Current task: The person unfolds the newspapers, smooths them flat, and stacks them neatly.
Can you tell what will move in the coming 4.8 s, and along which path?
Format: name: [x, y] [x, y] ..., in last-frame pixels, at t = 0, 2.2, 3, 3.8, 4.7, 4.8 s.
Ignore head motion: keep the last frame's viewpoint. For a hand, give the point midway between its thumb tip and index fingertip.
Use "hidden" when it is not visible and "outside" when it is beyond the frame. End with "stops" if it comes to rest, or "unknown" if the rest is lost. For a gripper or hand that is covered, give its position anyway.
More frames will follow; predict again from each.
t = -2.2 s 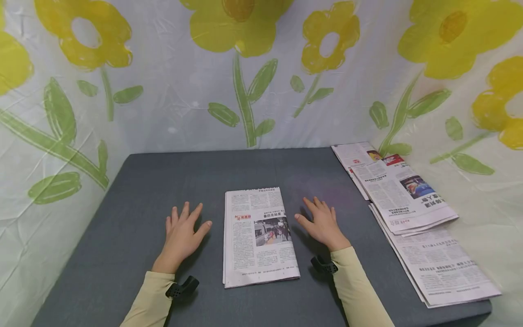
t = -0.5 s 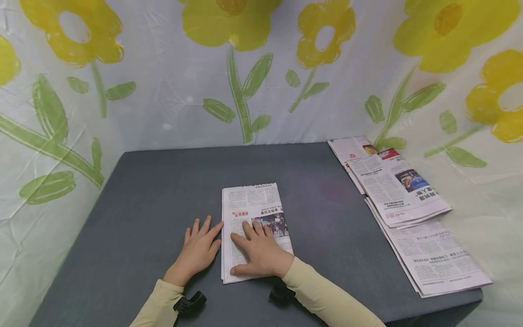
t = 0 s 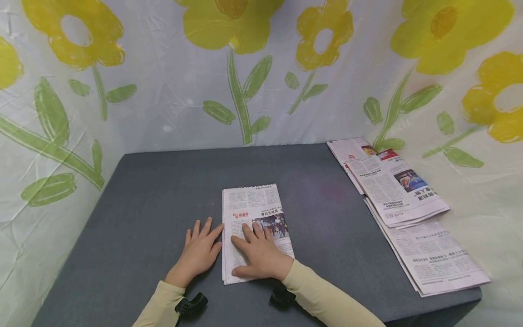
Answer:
newspaper with red masthead and flower photos: [257, 232] [290, 229] [282, 229] [288, 229] [268, 210] [267, 209]
right hand: [228, 252] [363, 226] [319, 225] [258, 260] [285, 225] [286, 219]

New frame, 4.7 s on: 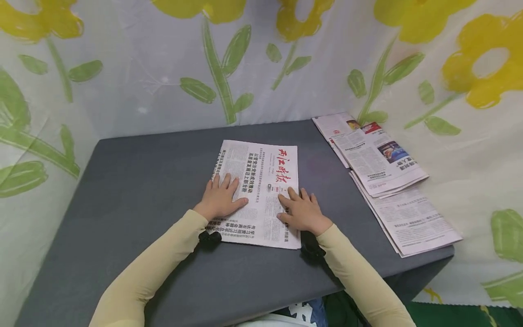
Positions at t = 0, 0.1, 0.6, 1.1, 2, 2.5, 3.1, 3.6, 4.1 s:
newspaper with red masthead and flower photos: [256, 191] [255, 190] [253, 188] [253, 189] [253, 189] [253, 190] [255, 190] [255, 189] [214, 190]
left hand: [238, 188] [237, 190] [238, 190] [237, 191] [287, 214] [301, 216] [288, 205] [248, 164] [130, 175]

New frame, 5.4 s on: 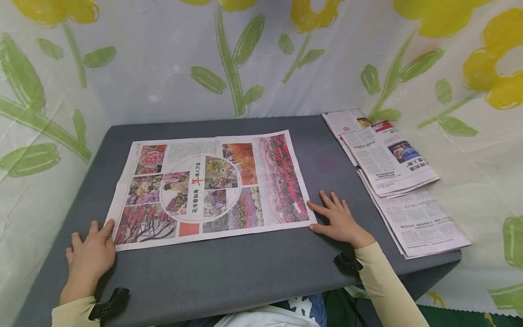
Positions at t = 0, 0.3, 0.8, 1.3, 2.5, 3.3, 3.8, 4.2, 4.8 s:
newspaper with red masthead and flower photos: [212, 186] [210, 187] [210, 187] [209, 186] [237, 202] [242, 194] [246, 189] stops
left hand: [105, 225] [100, 228] [158, 170] [228, 164] [223, 178] unknown

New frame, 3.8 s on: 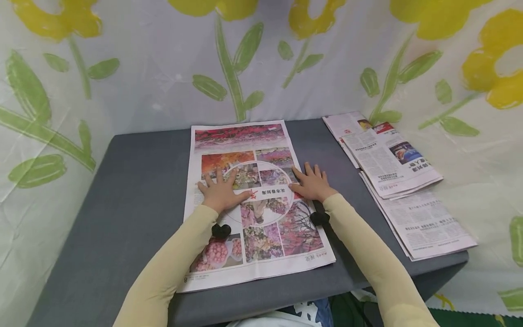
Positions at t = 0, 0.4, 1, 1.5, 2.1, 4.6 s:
right hand: [287, 176] [303, 204] [310, 214] [310, 214] [313, 208] [310, 212]

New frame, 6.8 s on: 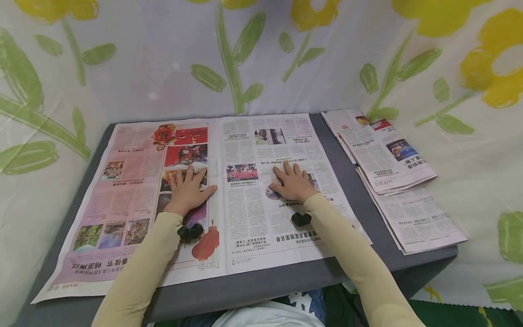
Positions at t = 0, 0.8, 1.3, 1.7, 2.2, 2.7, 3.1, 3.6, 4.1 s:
newspaper with blue sports photo: [387, 155] [387, 155] [387, 155] [387, 155] [384, 155] [382, 155] [382, 149] [343, 112] [257, 149]
left hand: [204, 177] [130, 182] stops
right hand: [268, 175] [307, 173] [309, 171] [378, 149] [419, 168] [418, 169] [415, 157] [377, 119] [292, 161]

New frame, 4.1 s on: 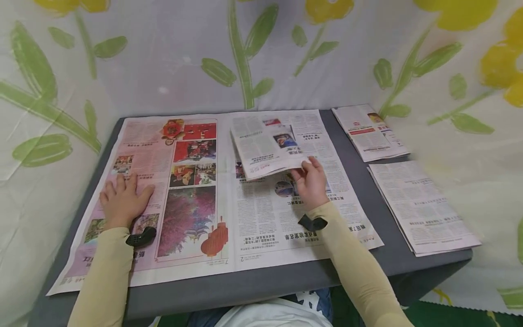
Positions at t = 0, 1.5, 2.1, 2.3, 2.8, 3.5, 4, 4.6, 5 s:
newspaper with blue sports photo: [266, 145] [259, 168] [259, 168] [259, 168] [259, 170] [259, 170] [260, 170] [279, 164] [285, 165]
left hand: [139, 177] [199, 173] [228, 198] stops
right hand: [302, 158] [272, 161] [229, 191] [230, 193] [232, 195] [236, 188] [252, 168] [300, 149] [329, 169]

